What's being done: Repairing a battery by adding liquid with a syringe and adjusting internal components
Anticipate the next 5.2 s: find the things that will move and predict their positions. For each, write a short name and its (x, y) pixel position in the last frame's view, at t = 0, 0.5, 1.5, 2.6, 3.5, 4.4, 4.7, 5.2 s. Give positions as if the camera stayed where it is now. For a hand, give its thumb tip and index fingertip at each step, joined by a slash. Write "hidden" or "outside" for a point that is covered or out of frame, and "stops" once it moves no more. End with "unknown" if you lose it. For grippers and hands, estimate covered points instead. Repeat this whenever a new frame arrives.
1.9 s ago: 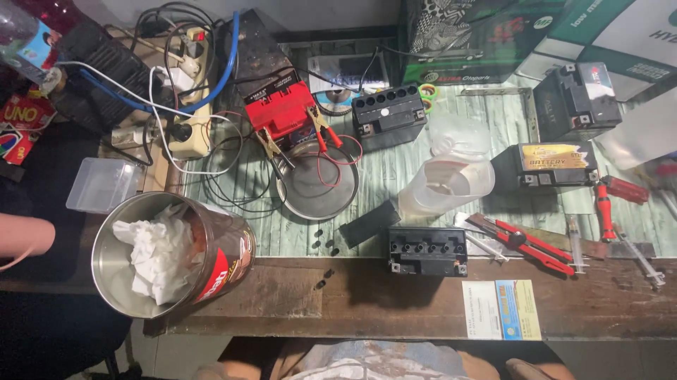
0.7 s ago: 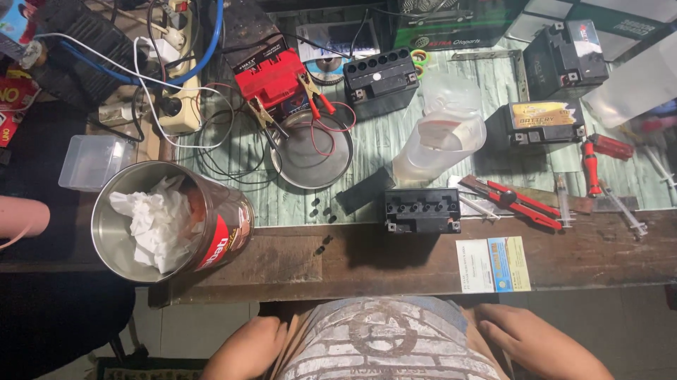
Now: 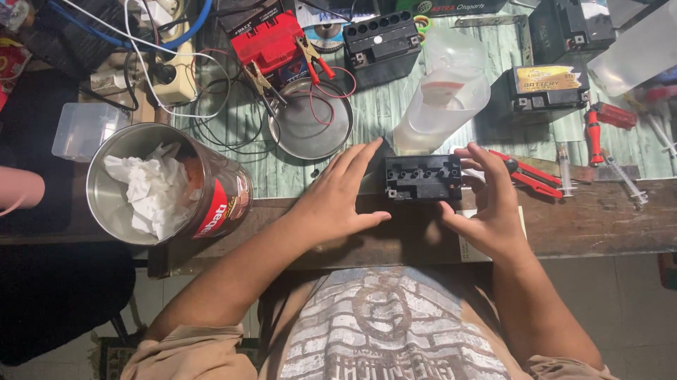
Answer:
black battery with open cell holes: (422, 178) (421, 180) (415, 184) (406, 193) stops
thin syringe with white plunger: (479, 178) (479, 178) (472, 179) (558, 58) (464, 72) (442, 64) (445, 62) (447, 63)
left hand: (386, 220)/(380, 141) (391, 208)/(387, 150) (384, 210)/(383, 160) (435, 142)/(427, 80) (409, 143)/(378, 111) (452, 67)/(441, 40) (452, 70)/(439, 43) (450, 75)/(436, 51)
right hand: (436, 205)/(472, 144) (481, 289)/(476, 295) (488, 200)/(488, 181) (608, 67)/(599, 47) (479, 70)/(480, 59) (451, 59)/(457, 50) (449, 61)/(462, 52) (452, 53)/(468, 53)

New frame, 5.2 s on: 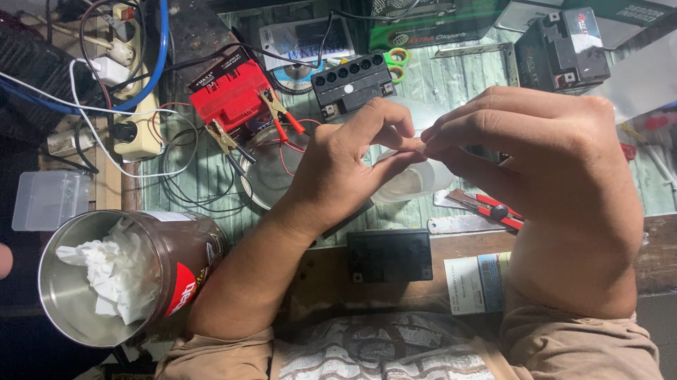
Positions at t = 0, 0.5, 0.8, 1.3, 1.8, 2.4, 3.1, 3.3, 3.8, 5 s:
thin syringe with white plunger: (421, 142) (421, 146) (422, 146) (424, 147) (426, 146) (429, 146) (429, 146) (431, 150) (489, 248) (381, 258)
left hand: (425, 159)/(406, 137) (425, 156)/(405, 141) (424, 158)/(404, 142) (424, 156)/(405, 142) (424, 157)/(406, 143) (425, 158)/(404, 145) (425, 162)/(401, 145) (425, 161)/(402, 147) (429, 235)/(405, 211) (381, 267)/(364, 255)
right hand: (422, 148)/(440, 151) (427, 136)/(441, 152) (426, 143)/(441, 150) (427, 133)/(439, 148) (427, 135)/(444, 141) (436, 137)/(467, 136) (448, 128)/(485, 137) (452, 131)/(477, 130) (448, 220)/(503, 276) (389, 285)/(406, 259)

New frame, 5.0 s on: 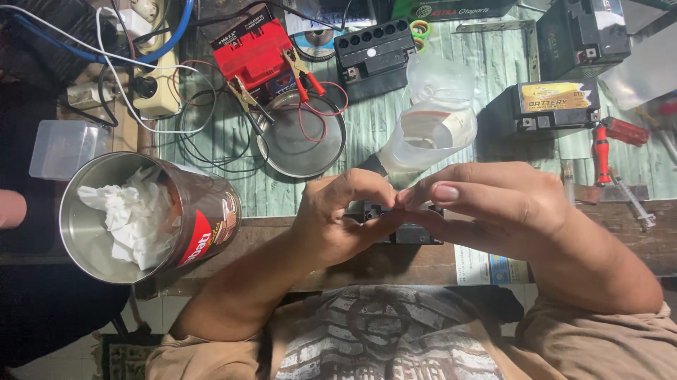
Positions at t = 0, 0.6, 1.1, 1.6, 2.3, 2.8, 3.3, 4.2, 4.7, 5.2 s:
thin syringe with white plunger: (406, 201) (405, 203) (417, 209) (414, 209) (411, 209) (407, 209) (405, 209) (401, 211) stops
right hand: (412, 228)/(440, 185) (416, 229)/(427, 192) (452, 221)/(445, 209) (437, 221)/(424, 204) (431, 217)/(420, 203) (425, 219)/(413, 205) (420, 219)/(412, 206) (419, 228)/(406, 211) (420, 229)/(400, 211) (417, 234)/(405, 217)

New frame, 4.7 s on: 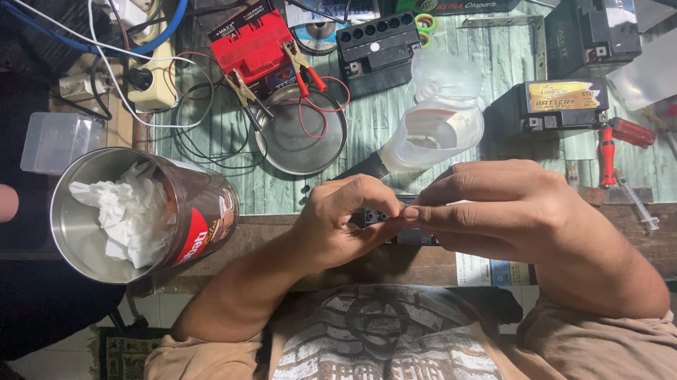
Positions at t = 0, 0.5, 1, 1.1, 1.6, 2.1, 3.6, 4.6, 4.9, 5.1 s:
thin syringe with white plunger: (402, 214) (400, 214) (399, 216) (403, 215) (527, 163) (460, 90) (460, 85) (463, 89) stops
left hand: (407, 226)/(395, 210) (405, 224)/(394, 210) (405, 226)/(394, 213) (406, 228)/(395, 215) (511, 178)/(506, 159) (466, 106)/(460, 68) (464, 97)/(440, 90) (464, 103)/(441, 96) stops
right hand: (424, 234)/(404, 215) (421, 238)/(408, 221) (424, 238)/(401, 219) (428, 243)/(407, 223) (529, 201)/(541, 166) (470, 85)/(460, 92) (476, 80)/(471, 83) (474, 77)/(483, 82) (460, 88)/(481, 75) (461, 90)/(484, 76)

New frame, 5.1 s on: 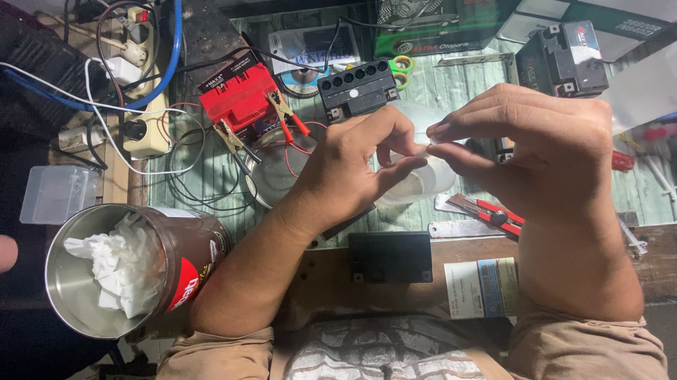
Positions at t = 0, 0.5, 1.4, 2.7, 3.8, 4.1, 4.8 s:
thin syringe with white plunger: (424, 149) (425, 149) (427, 148) (432, 149) (427, 147) (430, 145) (441, 134)
left hand: (428, 162)/(406, 150) (427, 161)/(404, 150) (428, 161)/(406, 151) (424, 161)/(405, 148) (423, 164)/(402, 151) (419, 161)/(402, 153) (421, 165)/(392, 137)
right hand: (421, 151)/(442, 138) (427, 148)/(442, 137) (432, 144)/(449, 137) (438, 138)/(469, 143) (428, 173)/(447, 111) (420, 160)/(461, 99) (434, 134)/(489, 98)

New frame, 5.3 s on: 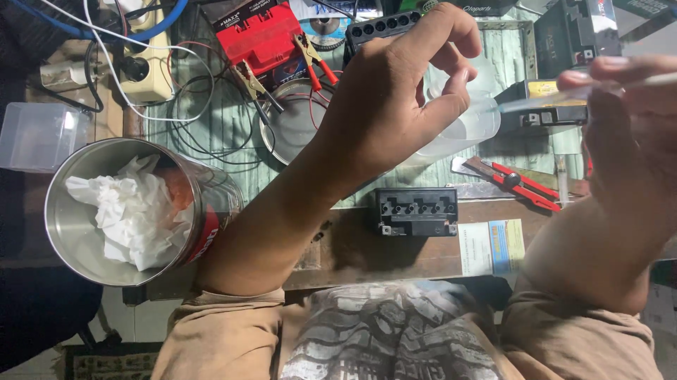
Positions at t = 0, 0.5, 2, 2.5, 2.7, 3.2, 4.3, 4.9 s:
thin syringe with white plunger: (566, 96) (523, 189) (494, 193) (487, 195) (486, 194) (496, 189) (488, 192) (483, 193)
left hand: (464, 86)/(465, 60) (458, 154)/(489, 142) (472, 188)/(491, 165) (451, 203)/(483, 166) (445, 196)/(490, 160) (448, 197)/(495, 166) (453, 195)/(496, 174) (461, 201)/(494, 175)
right hand: (594, 94)/(612, 94) (502, 183)/(640, 172) (464, 207)/(543, 185) (462, 206)/(543, 179) (464, 208)/(543, 182) (504, 195)/(558, 180) (492, 198)/(538, 184) (481, 204)/(525, 181)

